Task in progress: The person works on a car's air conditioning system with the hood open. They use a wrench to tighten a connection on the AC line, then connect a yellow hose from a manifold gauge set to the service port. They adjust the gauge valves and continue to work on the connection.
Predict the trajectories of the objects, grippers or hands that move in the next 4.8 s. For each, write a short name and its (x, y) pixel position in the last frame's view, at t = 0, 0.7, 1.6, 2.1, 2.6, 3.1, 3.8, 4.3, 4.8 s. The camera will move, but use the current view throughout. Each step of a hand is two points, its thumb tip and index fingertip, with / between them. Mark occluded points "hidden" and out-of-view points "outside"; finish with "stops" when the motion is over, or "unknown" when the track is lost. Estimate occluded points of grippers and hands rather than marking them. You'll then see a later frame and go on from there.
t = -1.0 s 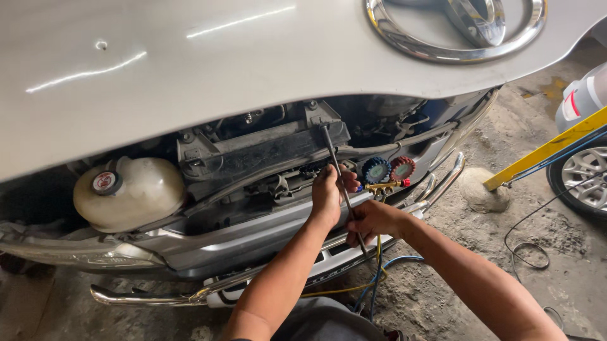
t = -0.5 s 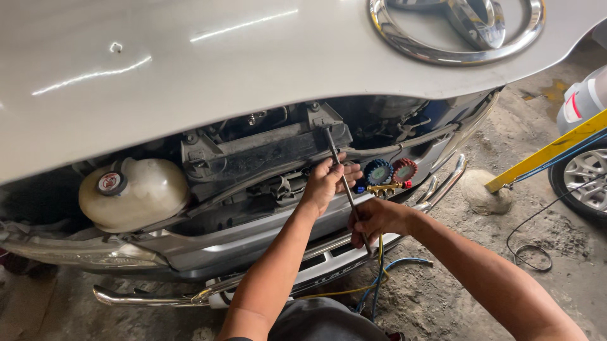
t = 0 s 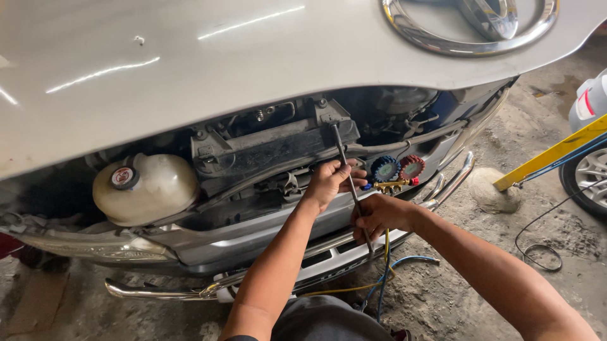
metal T-handle socket wrench: (354, 192) (355, 190) (354, 189) (357, 191) (359, 192) (367, 202) (371, 199) (369, 209) (365, 205)
left hand: (350, 164)/(355, 163) (354, 165)/(350, 165) (349, 159)/(349, 155) (346, 150)/(332, 133) (347, 149)/(334, 132) (341, 134)/(340, 121) (344, 145)/(347, 133) (294, 117)/(289, 114) (78, 38)/(68, 28)
right hand: (358, 223)/(354, 222) (353, 222)/(359, 225) (355, 212)/(357, 213) (354, 212)/(359, 212) (356, 213)/(361, 207) (363, 221)/(366, 217) (368, 223)/(369, 220) (364, 227)/(364, 224) (362, 224)/(360, 221)

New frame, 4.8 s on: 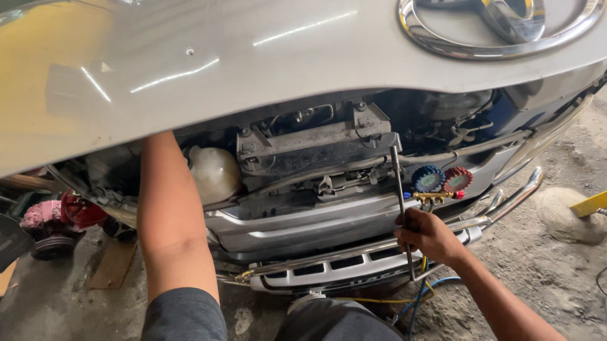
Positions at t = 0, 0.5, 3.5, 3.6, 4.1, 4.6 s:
metal T-handle socket wrench: (403, 213) (401, 279) hidden hidden hidden hidden
flathead screwdriver: hidden hidden outside outside (361, 316) (374, 203)
left hand: (158, 50)/(152, 42) (266, 162)/(253, 142) (254, 159)/(248, 156) (257, 162)/(251, 158) (268, 153)/(259, 146) (255, 157)/(256, 147)
right hand: (397, 232)/(396, 229) (397, 295)/(396, 291) outside outside (359, 316)/(360, 296) (369, 219)/(378, 201)

